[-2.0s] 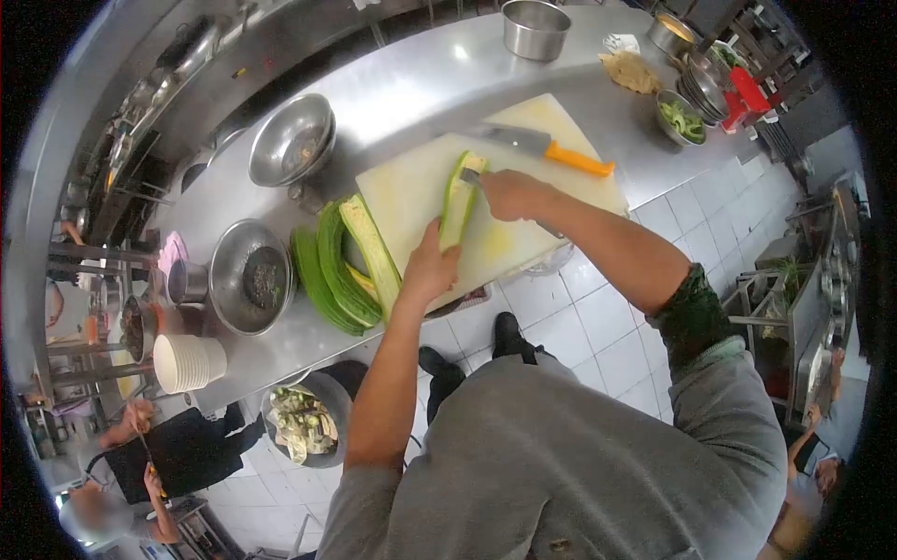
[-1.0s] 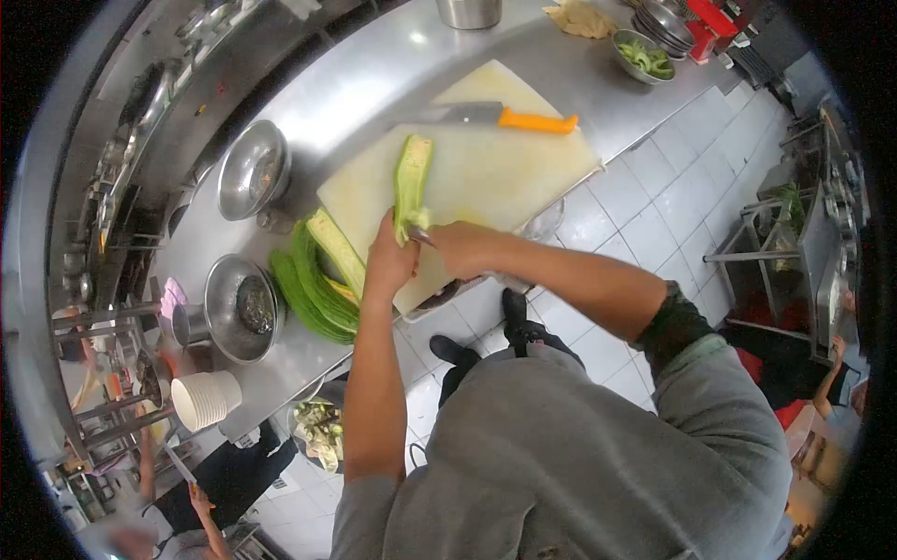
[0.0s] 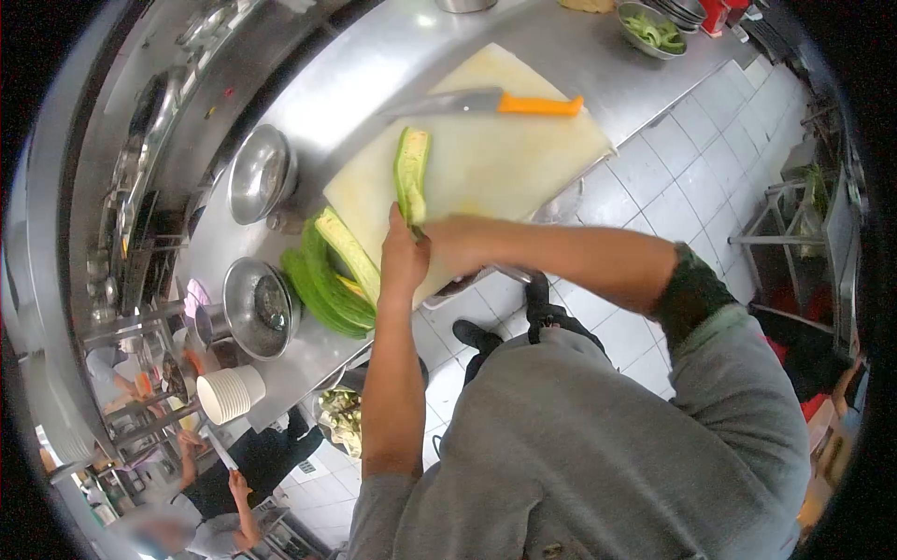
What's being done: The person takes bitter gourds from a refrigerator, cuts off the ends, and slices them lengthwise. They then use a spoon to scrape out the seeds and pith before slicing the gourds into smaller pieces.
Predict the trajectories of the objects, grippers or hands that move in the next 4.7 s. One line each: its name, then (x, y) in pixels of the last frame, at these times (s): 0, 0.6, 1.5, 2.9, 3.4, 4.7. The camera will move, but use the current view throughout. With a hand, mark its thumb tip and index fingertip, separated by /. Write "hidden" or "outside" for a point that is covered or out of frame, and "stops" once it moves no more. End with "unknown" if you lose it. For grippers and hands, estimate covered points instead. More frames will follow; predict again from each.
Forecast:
metal scraping tool: (474, 256) (457, 199) (440, 251) (475, 196) (434, 188) (442, 248)
bitter gourd half: (411, 182) (400, 193) (382, 185) (384, 174) (386, 186) (379, 172)
left hand: (420, 241)/(394, 204) (385, 234)/(383, 221) (368, 224)/(372, 210) (396, 229)/(359, 206) (359, 223)/(362, 213) (362, 213)/(364, 199)
right hand: (447, 244)/(425, 231) (437, 207)/(433, 198) (415, 255)/(408, 241) (456, 193)/(450, 181) (412, 191)/(415, 187) (417, 240)/(404, 222)

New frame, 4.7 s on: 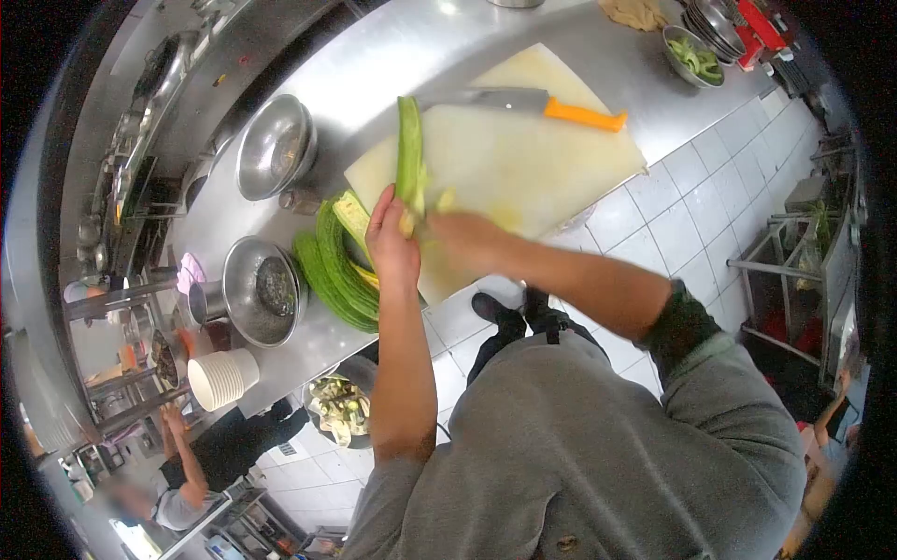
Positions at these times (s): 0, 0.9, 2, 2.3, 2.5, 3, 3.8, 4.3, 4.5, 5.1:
metal scraping tool: (472, 248) (463, 234) (461, 262) (491, 235) (487, 215) (521, 195) (473, 158) (475, 192) (490, 195) (487, 204)
bitter gourd half: (409, 160) (402, 164) (400, 174) (437, 116) (589, 79) (626, 69) stops
bitter gourd half: (360, 232) (360, 232) (360, 232) (360, 232) (360, 232) (378, 240) (413, 168) (408, 163) (413, 157) (415, 151)
left hand: (394, 202)/(395, 187) (384, 203)/(391, 186) (375, 215)/(373, 197) (411, 152)/(419, 133) (596, 79)/(598, 75) (398, 268)/(365, 251) (435, 217)/(403, 185) (435, 212)/(399, 178) (435, 213)/(399, 179) (438, 212)/(402, 172)
right hand: (448, 237)/(435, 216) (435, 248)/(424, 231) (451, 280)/(436, 262) (484, 237)/(466, 221) (489, 218)/(470, 207) (506, 198)/(494, 189) (455, 164)/(452, 158) (451, 211)/(441, 195) (469, 201)/(460, 188) (463, 203)/(449, 190)

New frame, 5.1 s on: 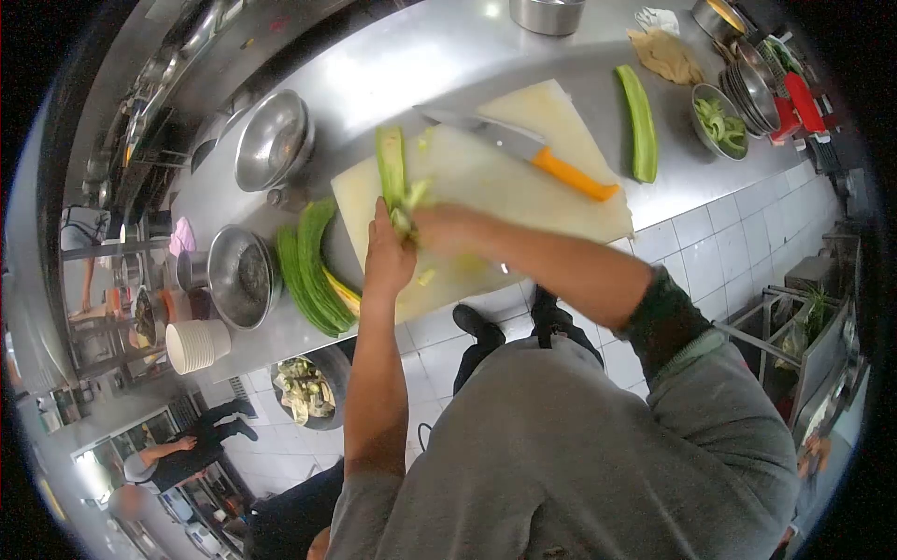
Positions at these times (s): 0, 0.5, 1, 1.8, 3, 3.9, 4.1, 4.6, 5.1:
metal scraping tool: (454, 244) (461, 224) (443, 217) (452, 234) (449, 226) (448, 262) (463, 274) (482, 216) (476, 183)
bitter gourd half: (394, 179) (406, 185) (388, 183) (399, 169) (393, 175) (385, 180) (387, 188) (377, 224) (406, 195)
left hand: (406, 242)/(379, 198) (407, 246)/(379, 206) (363, 225)/(369, 211) (377, 225)/(376, 202) (375, 220)/(378, 198) (385, 229)/(379, 202) (383, 231)/(376, 203) (352, 160)/(347, 119) (413, 250)/(385, 234)
right hand: (430, 239)/(421, 222) (437, 233)/(433, 225) (412, 220)/(407, 216) (415, 241)/(419, 237) (439, 244)/(432, 236) (426, 270)/(421, 262) (441, 285)/(430, 270) (468, 215)/(456, 200) (450, 190)/(455, 177)

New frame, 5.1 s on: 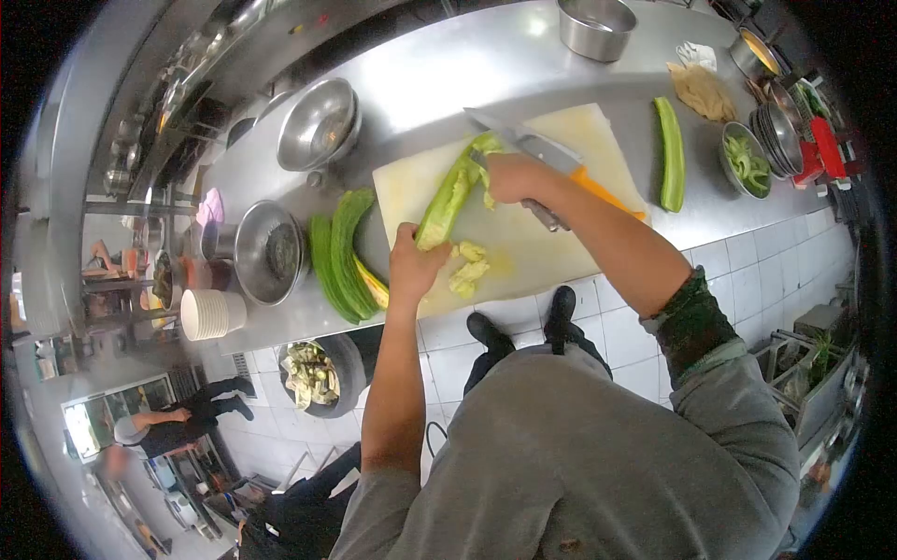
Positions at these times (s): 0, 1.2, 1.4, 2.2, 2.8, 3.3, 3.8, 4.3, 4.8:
metal scraping tool: (516, 192) (480, 287) (480, 225) (492, 220) (488, 257) (483, 240) (513, 267) (486, 258) (516, 258)
bitter gourd half: (450, 193) (429, 177) (434, 177) (441, 181) (434, 181) (439, 178) (407, 171) (660, 148) (660, 148)
left hand: (449, 247)/(422, 229) (409, 216)/(415, 202) (409, 218)/(418, 200) (413, 220)/(420, 201) (406, 222)/(414, 203) (410, 219)/(417, 201) (378, 199)/(381, 194) (637, 158)/(625, 149) (351, 277)/(326, 275)
right hand: (490, 195)/(495, 184) (451, 279)/(439, 262) (459, 229)/(450, 213) (465, 227)/(456, 211) (461, 266)/(458, 245) (464, 251)/(455, 243) (486, 272)/(485, 253) (486, 261)/(488, 256) (494, 257)/(495, 251)

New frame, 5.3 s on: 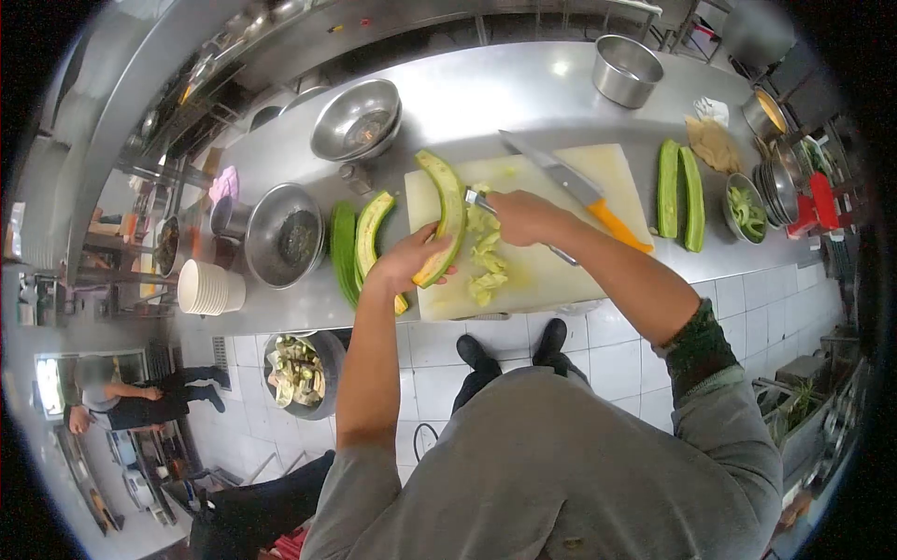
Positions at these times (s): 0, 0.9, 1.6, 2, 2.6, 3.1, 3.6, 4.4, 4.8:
metal scraping tool: (521, 228) (520, 242) (525, 248) (496, 284) (516, 265) (517, 271) (508, 304) (513, 301) (522, 294)
curved bitter gourd half: (451, 216) (471, 184) (487, 186) (457, 188) (475, 190) (475, 204) (476, 180) (473, 188) (461, 191)
left hand: (448, 240)/(451, 229) (470, 251)/(455, 205) (471, 247)/(461, 226) (439, 227)/(449, 218) (453, 231)/(457, 219) (440, 250)/(464, 243) (452, 229)/(454, 215) (456, 235)/(459, 218) (449, 231)/(451, 219)
right hand: (504, 229)/(497, 211) (497, 244)/(493, 235) (506, 255)/(505, 250) (474, 284)/(473, 276) (492, 263)/(488, 258) (496, 271)/(493, 262) (487, 298)/(477, 286) (494, 288)/(479, 272) (504, 297)/(493, 287)

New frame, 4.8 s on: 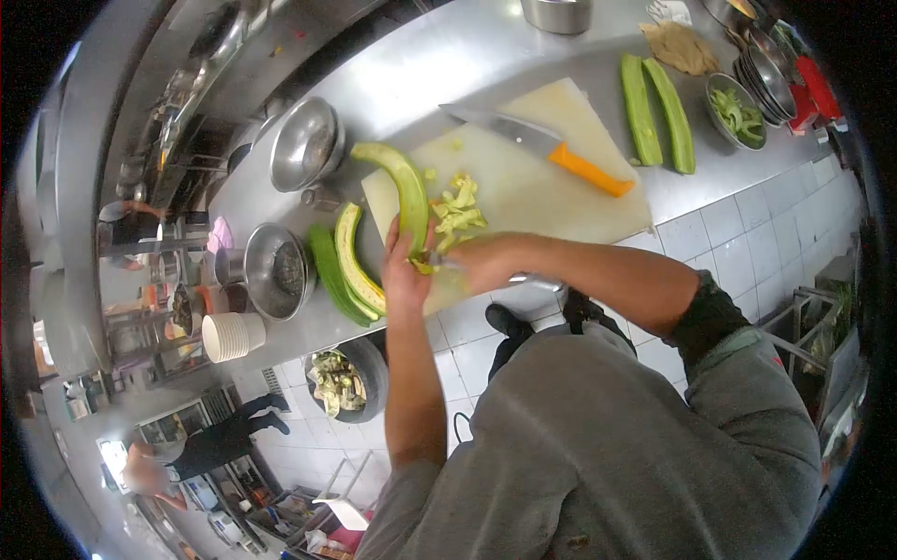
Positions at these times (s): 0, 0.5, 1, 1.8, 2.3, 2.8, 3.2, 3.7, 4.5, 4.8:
metal scraping tool: (493, 273) (483, 249) (487, 208) (461, 271) (456, 222) (461, 274) (441, 230) (453, 234) (453, 274) (464, 278)
curved bitter gourd half: (408, 185) (356, 242) (391, 215) (406, 193) (412, 185) (412, 187) (404, 192) stops
left hand: (405, 230)/(408, 215) (364, 166)/(353, 144) (393, 259)/(368, 249) (410, 251)/(381, 225) (411, 252)/(380, 226) (410, 250)/(382, 222) (361, 249)/(373, 230) (367, 242)/(371, 223) (368, 241)/(373, 223) (374, 240)/(376, 223)
right hand: (473, 283)/(464, 273) (478, 253)/(461, 241) (470, 206)/(459, 197) (432, 270)/(430, 262) (431, 250)/(426, 236) (426, 277)/(427, 275) (414, 243)/(417, 238) (429, 253)/(419, 231) (419, 279)/(419, 265) (434, 290)/(424, 268)

